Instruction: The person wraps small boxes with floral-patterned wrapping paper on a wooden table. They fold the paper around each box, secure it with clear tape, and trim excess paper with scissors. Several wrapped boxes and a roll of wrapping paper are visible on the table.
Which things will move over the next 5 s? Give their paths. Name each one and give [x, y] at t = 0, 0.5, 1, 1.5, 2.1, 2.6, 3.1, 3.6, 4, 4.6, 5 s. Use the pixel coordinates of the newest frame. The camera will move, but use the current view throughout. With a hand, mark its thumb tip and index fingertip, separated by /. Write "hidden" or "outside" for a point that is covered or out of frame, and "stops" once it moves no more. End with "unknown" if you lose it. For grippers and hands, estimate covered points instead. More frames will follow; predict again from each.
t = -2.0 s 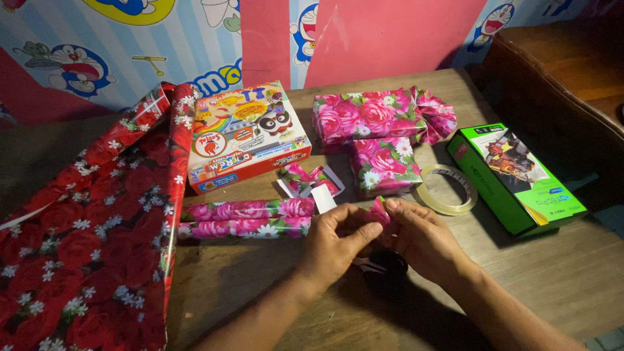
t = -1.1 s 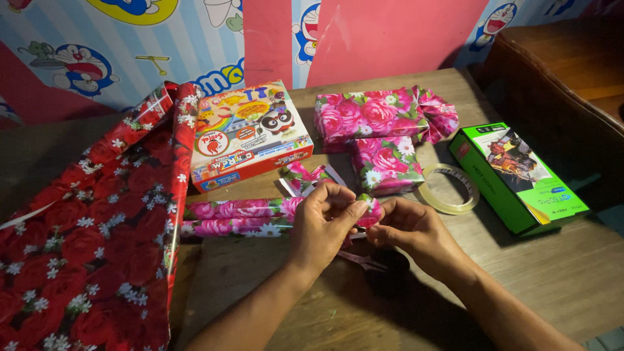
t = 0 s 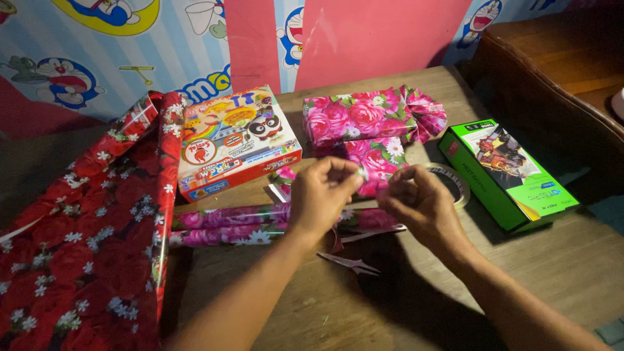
small folded pink floral paper piece: [371, 182] [373, 164] [377, 165] [379, 163] [379, 166] [373, 184] [371, 203] [365, 207] [370, 206] [376, 191] [370, 179]
left hand: [360, 179]/[356, 174] [365, 158]/[354, 140] [366, 158]/[360, 120] [374, 163]/[363, 104] [367, 164]/[351, 114] [375, 206]/[354, 147] [371, 220]/[356, 185] [369, 220]/[366, 207] [369, 220]/[367, 216] [324, 166]/[330, 164] [296, 191]/[286, 176]
right hand: [386, 198]/[394, 186] [397, 196]/[379, 172] [395, 203]/[378, 173] [394, 200]/[377, 170] [395, 191]/[379, 169] [386, 192]/[382, 190] [372, 209]/[377, 199] [375, 209]/[372, 196] [388, 202]/[378, 187] [388, 191]/[382, 186] [373, 176]/[373, 157]

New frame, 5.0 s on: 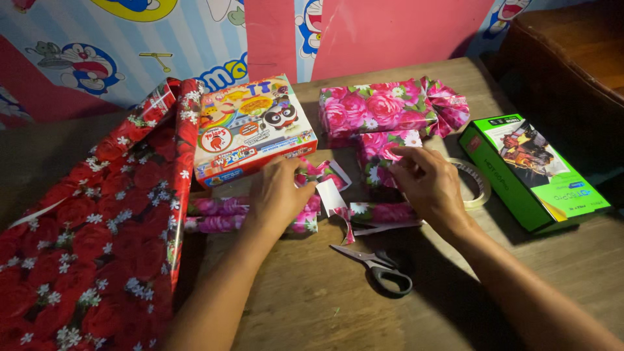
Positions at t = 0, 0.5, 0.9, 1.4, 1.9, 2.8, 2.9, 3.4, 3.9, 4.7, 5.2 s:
small folded pink floral paper piece: [390, 173] [407, 173] hidden hidden hidden hidden hidden hidden hidden hidden hidden
pink floral paper scrap with white back: [307, 173] [319, 167] [330, 161] [353, 160] [376, 168] [381, 175] [381, 176] [380, 178] [378, 180] [379, 185] [378, 185]
left hand: [313, 182]/[303, 166] [301, 166]/[297, 163] [318, 159]/[316, 157] [331, 165]/[333, 159] [368, 186]/[370, 175] [370, 186]/[370, 177] [370, 184]/[370, 178] [375, 187]/[374, 183] [373, 182]/[372, 189] [373, 189]/[374, 184] [370, 186]/[371, 184]
right hand: [393, 169]/[394, 150] [412, 166]/[410, 151] [392, 189]/[395, 177] [417, 172]/[411, 161] [407, 173]/[400, 171] [404, 177]/[404, 174] [403, 178]/[402, 175] [401, 180]/[401, 167] [397, 184]/[394, 176] [398, 180]/[392, 184] [397, 180]/[389, 183]

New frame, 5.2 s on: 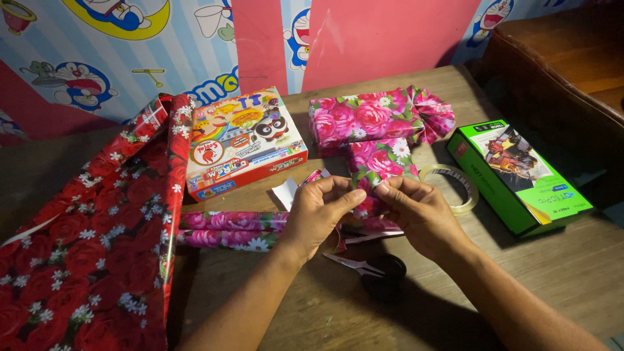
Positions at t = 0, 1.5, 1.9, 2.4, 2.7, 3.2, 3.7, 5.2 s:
left hand: [360, 194]/[361, 192] [352, 187]/[357, 183] [366, 192]/[362, 193] [366, 191]/[362, 193] [367, 193]/[364, 193] [362, 186]/[360, 188] [363, 196]/[363, 176] [363, 190]/[362, 187]
right hand: [388, 188]/[380, 191] [385, 197]/[377, 182] [381, 201]/[374, 188] [378, 198]/[373, 196] [378, 199]/[375, 199] [378, 204]/[376, 204] [390, 195]/[379, 190] [383, 193]/[377, 191]

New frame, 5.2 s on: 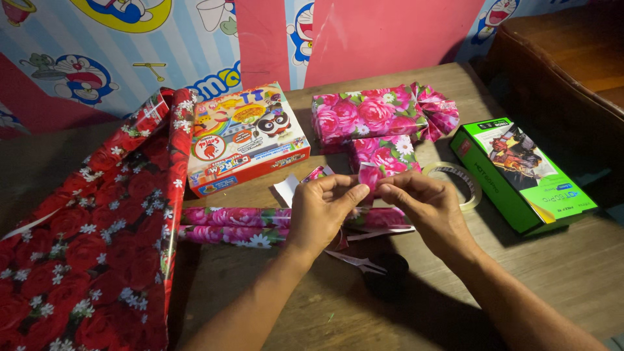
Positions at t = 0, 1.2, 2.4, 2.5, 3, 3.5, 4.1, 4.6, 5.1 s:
left hand: [366, 187]/[364, 184] [372, 195]/[369, 200] [359, 187]/[359, 191] [357, 185]/[356, 187] [371, 192]/[365, 195] [365, 190]/[367, 189] [378, 204]/[377, 203] stops
right hand: [386, 191]/[380, 188] [385, 191]/[381, 195] [401, 183]/[395, 175] [400, 184]/[403, 171] [385, 192]/[393, 185] [379, 198]/[379, 188] [389, 192]/[385, 190] [389, 193]/[386, 194] [389, 195]/[386, 198]

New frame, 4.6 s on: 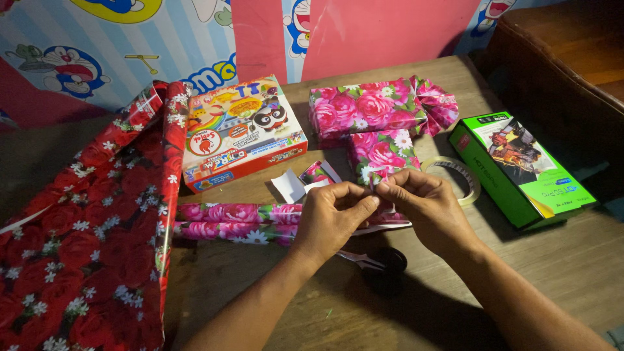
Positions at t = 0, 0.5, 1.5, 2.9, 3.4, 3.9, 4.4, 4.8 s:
pink floral paper scrap with white back: [375, 182] [375, 184] [375, 189] [376, 188] [377, 187] [376, 186] [368, 181] [352, 166]
left hand: [375, 201]/[374, 201] [374, 201]/[372, 201] [371, 191]/[370, 195] [370, 192]/[369, 194] [376, 206]/[375, 200] [376, 205]/[374, 200] [361, 189]/[358, 190] [349, 176]/[347, 177]
right hand: [386, 188]/[383, 189] [386, 191]/[383, 194] [383, 198]/[383, 200] [384, 198]/[383, 199] [387, 195]/[384, 196] [387, 194]/[384, 195] [398, 188]/[394, 194] [391, 279]/[379, 250]

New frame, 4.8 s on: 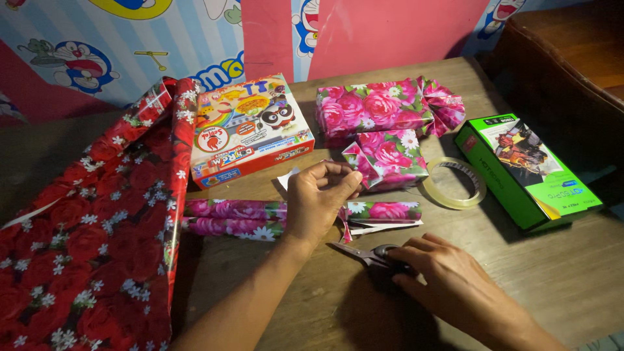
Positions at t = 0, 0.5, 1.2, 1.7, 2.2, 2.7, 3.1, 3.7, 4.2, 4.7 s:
pink floral paper scrap with white back: [361, 165] [356, 156] [370, 162] [374, 165] [374, 165] [373, 166] [377, 168] [377, 169] [382, 171] [385, 174]
black-handled scissors: [376, 259] [393, 242] [403, 223] [402, 223] [404, 223] [402, 223] [402, 224] [399, 224] [401, 222] [404, 223]
left hand: [358, 175]/[355, 176] [354, 167]/[350, 167] [368, 177]/[364, 175] [371, 180]/[369, 177] [373, 181]/[370, 178] [372, 182]/[368, 178] [375, 186]/[371, 180] [376, 187]/[371, 182] [379, 187]/[375, 181] [380, 187]/[377, 181]
right hand: [398, 279]/[386, 250] [420, 261]/[404, 255] [401, 238]/[401, 238] [401, 239]/[401, 240] [403, 239]/[401, 237] [404, 241]/[400, 237] [402, 241]/[399, 239] [402, 240]/[398, 238] [404, 240]/[399, 237] [409, 241]/[403, 235]

